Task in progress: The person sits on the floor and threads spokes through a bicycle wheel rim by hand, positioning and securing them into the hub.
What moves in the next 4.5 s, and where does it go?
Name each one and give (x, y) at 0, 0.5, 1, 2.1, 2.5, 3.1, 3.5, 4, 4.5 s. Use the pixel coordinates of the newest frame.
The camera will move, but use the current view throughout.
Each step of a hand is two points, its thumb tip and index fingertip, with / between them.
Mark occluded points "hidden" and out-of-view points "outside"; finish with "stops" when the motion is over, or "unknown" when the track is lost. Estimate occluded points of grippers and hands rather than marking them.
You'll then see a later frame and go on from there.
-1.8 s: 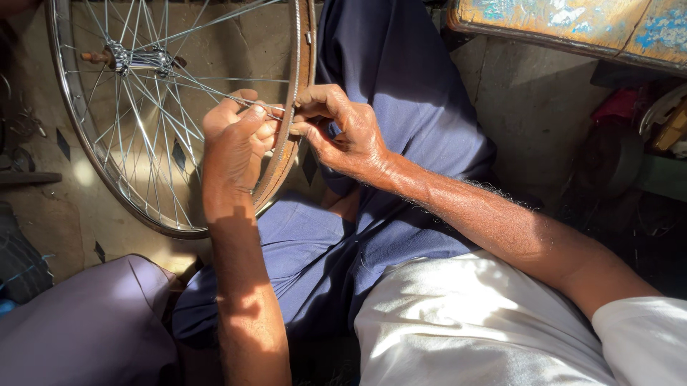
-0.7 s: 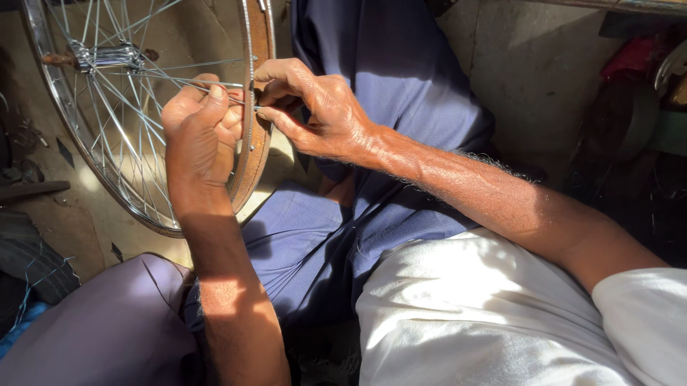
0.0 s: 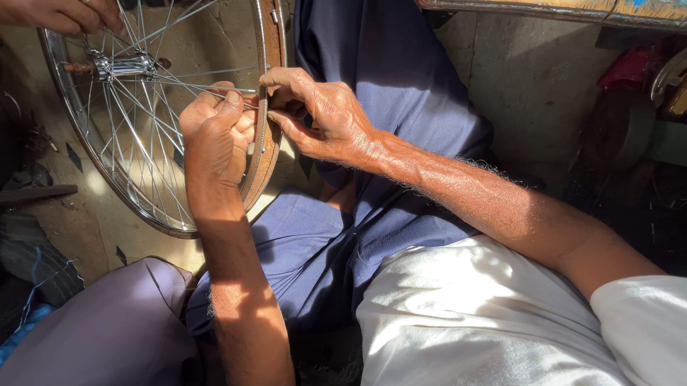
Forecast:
spoked bicycle wheel: (144, 66) (127, 73) (117, 82) (117, 96) (133, 90) (133, 97) (130, 100) (141, 90) (142, 87)
left hand: (232, 91)/(236, 82) (236, 97)/(238, 88) (289, 106)/(275, 85) (292, 119)/(275, 103) (307, 108)/(289, 97) (302, 108)/(286, 95) (294, 114)/(277, 101) (312, 104)/(294, 90) (317, 98)/(295, 83)
right hand: (274, 118)/(264, 75) (275, 120)/(260, 79) (306, 118)/(289, 80) (287, 130)/(291, 103) (293, 139)/(291, 106) (290, 139)/(290, 104) (291, 137)/(292, 104) (303, 130)/(299, 91) (298, 134)/(296, 87)

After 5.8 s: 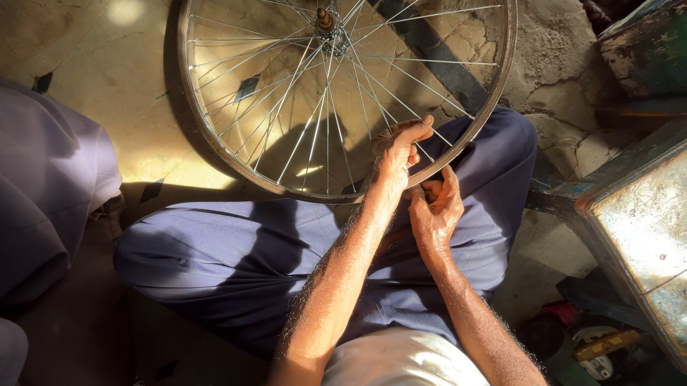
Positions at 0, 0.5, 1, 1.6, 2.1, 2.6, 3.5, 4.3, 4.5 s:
spoked bicycle wheel: (334, 36) (335, 37) (335, 33) (331, 71) (296, 97) (321, 50) (341, 59) (300, 68) (300, 94)
left hand: (430, 121)/(422, 128) (433, 118)/(422, 127) (428, 116)/(414, 129) (425, 116)/(408, 135) (388, 94)/(363, 120) (386, 107)/(361, 125) (393, 112)/(374, 134) (382, 125)/(361, 140) (373, 130)/(349, 140)
right hand: (414, 187)/(442, 162) (413, 185)/(443, 158) (411, 184)/(441, 156) (404, 185)/(425, 155) (389, 194)/(389, 183) (438, 158)/(444, 146) (418, 170)/(423, 166) (410, 170)/(423, 161) (404, 174)/(417, 164)

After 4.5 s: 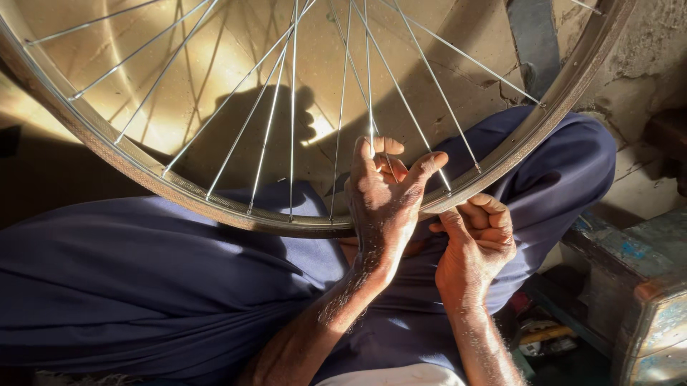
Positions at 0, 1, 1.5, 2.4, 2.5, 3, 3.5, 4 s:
spoked bicycle wheel: (317, 27) (308, 51) (310, 57) (305, 55) (306, 55) (304, 58) (304, 54) (529, 79)
left hand: (441, 156)/(393, 148) (429, 156)/(366, 139) (429, 158)/(370, 144) (421, 158)/(367, 144) (421, 157)/(366, 143) (422, 158)/(364, 144) (432, 156)/(368, 144) (492, 151)/(460, 172)
right hand: (451, 205)/(471, 194) (445, 199)/(465, 185) (447, 205)/(481, 178) (439, 206)/(500, 173) (439, 207)/(504, 174) (439, 208)/(509, 172) (448, 207)/(521, 179) (512, 249)/(544, 234)

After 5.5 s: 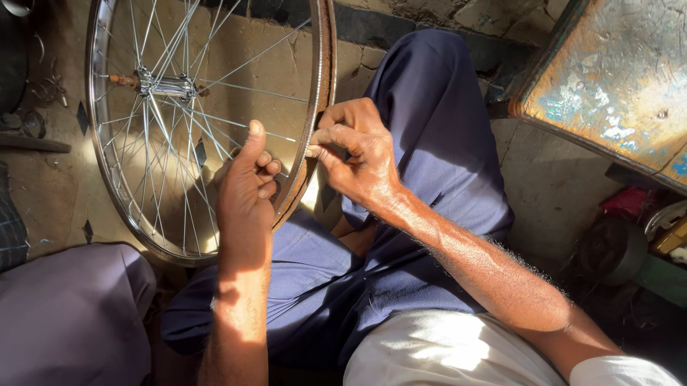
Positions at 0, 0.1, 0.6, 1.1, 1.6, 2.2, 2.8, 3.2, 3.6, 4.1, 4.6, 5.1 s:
spoked bicycle wheel: (182, 88) (175, 89) (152, 100) (145, 106) (145, 108) (149, 107) (156, 108) (156, 107) (154, 103) (139, 108) (165, 120) (169, 120)
left hand: (251, 127)/(259, 153) (256, 128)/(256, 152) (269, 137)/(253, 154) (261, 138)/(252, 154) (262, 138)/(254, 155) (271, 141)/(261, 156) (275, 142)/(265, 152) (274, 137)/(264, 152) (278, 141)/(267, 151) (291, 159)/(284, 158) (305, 167)/(303, 170) (304, 162)/(300, 163)
right hand: (310, 151)/(312, 137) (309, 150)/(318, 126) (318, 158)/(314, 141) (313, 158)/(306, 142) (314, 157)/(303, 145) (316, 164)/(308, 150) (316, 159)/(310, 150) (327, 158)/(317, 143) (322, 163)/(316, 153) (315, 156)/(310, 149) (339, 168)/(323, 152) (338, 160)/(322, 152)

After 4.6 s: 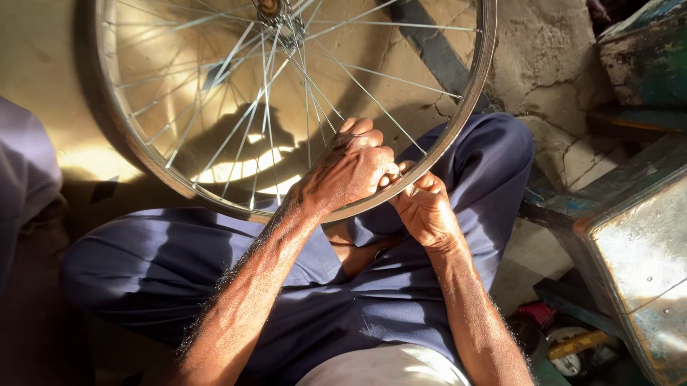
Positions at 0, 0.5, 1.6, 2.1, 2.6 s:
left hand: (392, 174)/(386, 174) (389, 167)/(381, 166) (388, 173)/(385, 166) (389, 173)/(385, 166) (396, 172)/(395, 163)
right hand: (405, 191)/(400, 169) (404, 183)/(397, 168) (400, 180)/(392, 165) (402, 184)/(394, 158) (401, 183)/(392, 156)

